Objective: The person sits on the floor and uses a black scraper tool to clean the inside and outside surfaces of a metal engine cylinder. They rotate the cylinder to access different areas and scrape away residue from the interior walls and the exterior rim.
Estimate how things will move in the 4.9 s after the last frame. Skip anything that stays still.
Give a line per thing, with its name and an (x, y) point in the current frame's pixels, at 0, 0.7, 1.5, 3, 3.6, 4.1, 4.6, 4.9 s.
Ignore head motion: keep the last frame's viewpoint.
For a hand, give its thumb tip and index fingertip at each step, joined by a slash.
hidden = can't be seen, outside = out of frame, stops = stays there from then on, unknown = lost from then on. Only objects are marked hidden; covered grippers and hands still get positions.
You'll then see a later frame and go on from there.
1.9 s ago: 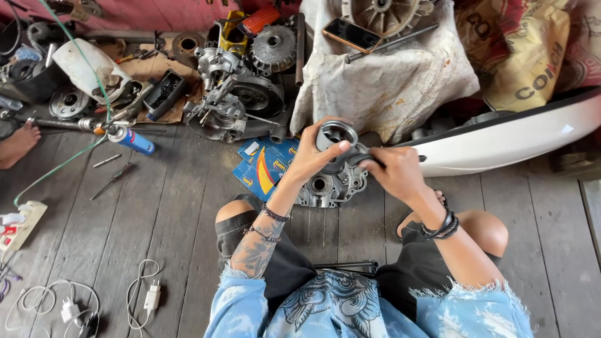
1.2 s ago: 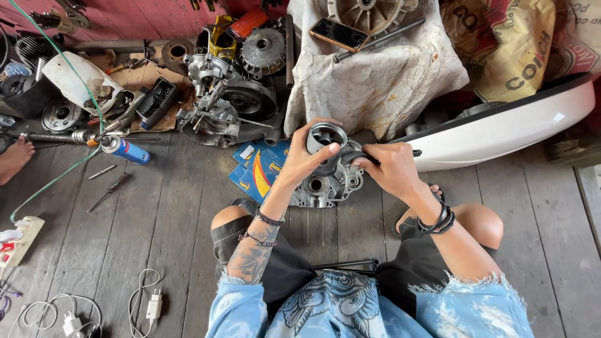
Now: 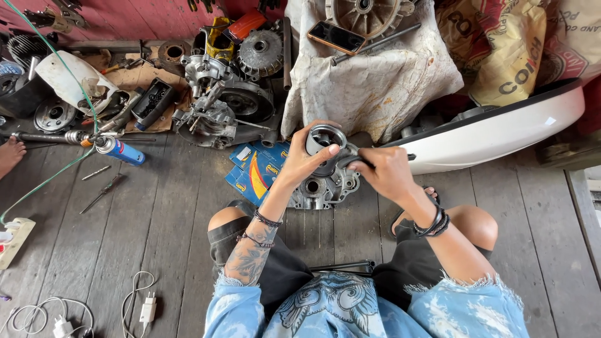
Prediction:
black brush-like scraper tool: (370, 160) (374, 154) (369, 160) (375, 155) (384, 157) (374, 160) (384, 149) (378, 152)
left hand: (339, 146)/(340, 126) (335, 139)/(338, 125) (335, 140)/(332, 120) (309, 133)/(330, 111) (310, 141)/(324, 140) (334, 148)/(330, 121) (325, 133)/(337, 118) (335, 142)/(327, 117)
right hand: (349, 168)/(359, 159) (354, 160)/(363, 151) (346, 165)/(358, 154) (356, 157)/(363, 142) (360, 165)/(366, 152) (353, 186)/(360, 169) (359, 170)/(368, 157) (349, 175)/(364, 163)

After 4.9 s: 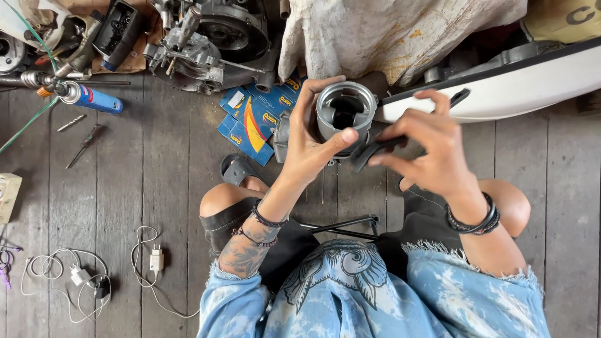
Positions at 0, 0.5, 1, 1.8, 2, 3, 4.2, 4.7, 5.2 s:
silver metal engine cylinder (piston): (345, 116) (344, 116) (345, 128) (348, 127) (349, 132) (355, 132) (352, 126) stops
black brush-like scraper tool: (409, 131) (419, 123) (430, 118) (426, 123) (425, 126) (438, 121) (445, 115) (446, 117) (440, 122)
left hand: (355, 130)/(343, 83) (364, 131)/(350, 84) (368, 151)/(347, 95) (354, 117)/(352, 85) (356, 129)/(362, 91) (349, 139)/(372, 97) (369, 132)/(361, 104) (368, 131)/(361, 104) (368, 130)/(348, 98)
right hand: (367, 162)/(387, 144) (377, 148)/(395, 129) (388, 141)/(403, 119) (385, 144)/(402, 122) (385, 152)/(400, 130) (392, 148)/(409, 124) stops

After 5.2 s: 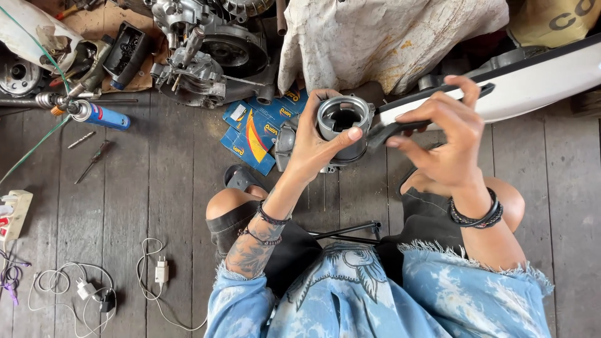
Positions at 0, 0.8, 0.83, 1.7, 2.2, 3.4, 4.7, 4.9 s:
black brush-like scraper tool: (427, 119) (414, 127) (418, 125) (424, 124) (431, 117) (407, 135) (406, 135) (429, 122)
left hand: (360, 130)/(342, 102) (350, 122)/(330, 81) (353, 123)/(338, 88) (361, 123)/(356, 109) (358, 131)/(346, 104) (352, 123)/(352, 90) (350, 118)/(350, 93) (355, 121)/(355, 98)
right hand: (387, 142)/(402, 126) (361, 156)/(383, 140) (366, 151)/(388, 136) (372, 154)/(392, 135) (377, 138)/(399, 125) (357, 159)/(373, 142) (353, 160)/(375, 145) (375, 143)/(394, 130)

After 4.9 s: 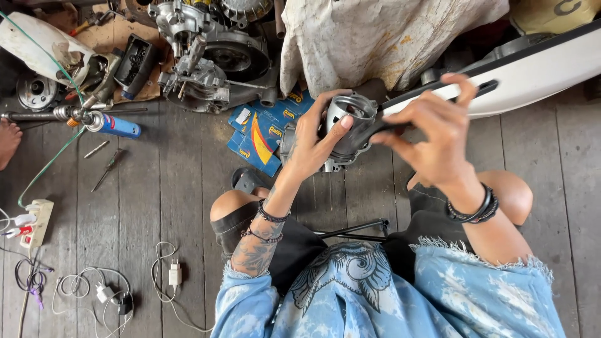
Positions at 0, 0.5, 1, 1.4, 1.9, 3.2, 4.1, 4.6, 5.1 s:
silver metal engine cylinder (piston): (349, 125) (342, 119) (340, 124) (335, 121) (335, 120) (345, 128) (348, 138) (346, 138) (347, 131)
black brush-like scraper tool: (423, 114) (411, 125) (430, 113) (410, 125) (426, 110) (425, 118) (429, 113) (420, 121) (421, 120)
left hand: (349, 117)/(350, 94) (350, 116)/(334, 90) (347, 118)/(342, 94) (340, 109)/(339, 94) (325, 108)/(329, 78) (348, 130)/(344, 89) (340, 147)/(354, 100) (338, 148)/(354, 99) (354, 152)/(355, 98)
right hand: (370, 137)/(389, 124) (353, 151)/(375, 136) (375, 134)/(392, 123) (353, 149)/(374, 136) (369, 129)/(396, 122) (368, 143)/(391, 131) (389, 140)/(406, 127) (384, 153)/(394, 134) (382, 150)/(395, 131)

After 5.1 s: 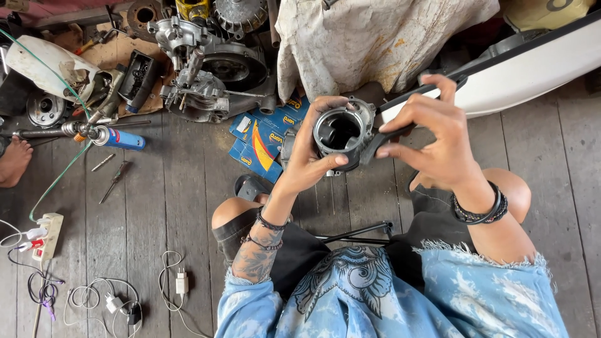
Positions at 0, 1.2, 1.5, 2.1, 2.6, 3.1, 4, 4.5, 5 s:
silver metal engine cylinder (piston): (339, 136) (339, 135) (342, 137) (345, 137) (339, 135) (337, 133) (332, 128) (335, 131) (352, 141)
black brush-like scraper tool: (411, 123) (410, 123) (421, 114) (430, 112) (416, 130) (417, 126) (406, 133) (399, 140) (396, 139)
left hand: (346, 157)/(346, 104) (360, 167)/(341, 108) (361, 171)/(344, 110) (372, 163)/(343, 112) (368, 153)/(339, 112) (363, 154)/(335, 109) (363, 144)/(328, 103) (355, 153)/(327, 106) (372, 161)/(348, 112)
right hand: (375, 153)/(387, 135) (380, 150)/(391, 137) (387, 138)/(398, 125) (392, 129)/(405, 119) (380, 138)/(391, 133) (381, 132)/(394, 127) (368, 134)/(382, 134) (366, 151)/(376, 144) (364, 151)/(377, 141)

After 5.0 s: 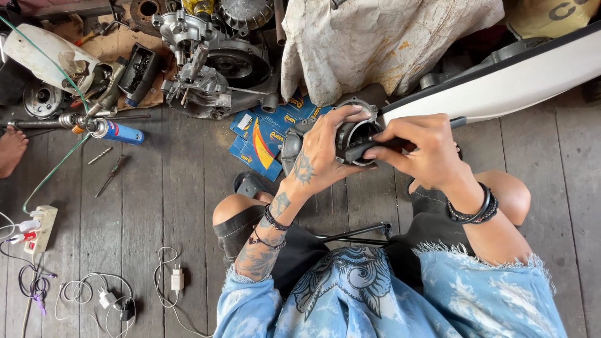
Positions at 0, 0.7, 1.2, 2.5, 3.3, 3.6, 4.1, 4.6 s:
silver metal engine cylinder (piston): (358, 141) (357, 141) (354, 136) (351, 143) (357, 147) (354, 148) stops
black brush-like scraper tool: (402, 140) (415, 126) (428, 122) (428, 105) (418, 113) (418, 112) (415, 121) (432, 108)
left hand: (377, 161)/(355, 111) (377, 157)/(357, 107) (372, 155)/(351, 104) (339, 148)/(340, 87) (377, 170)/(350, 102) (374, 166)/(348, 105) (373, 169)/(353, 111) (373, 175)/(350, 119)
right hand: (369, 150)/(382, 141) (380, 126)/(393, 123) (390, 118)/(408, 119) (406, 101)/(403, 103) (390, 140)/(402, 120) (387, 140)/(403, 118) (380, 151)/(397, 130) (411, 135)/(418, 112)

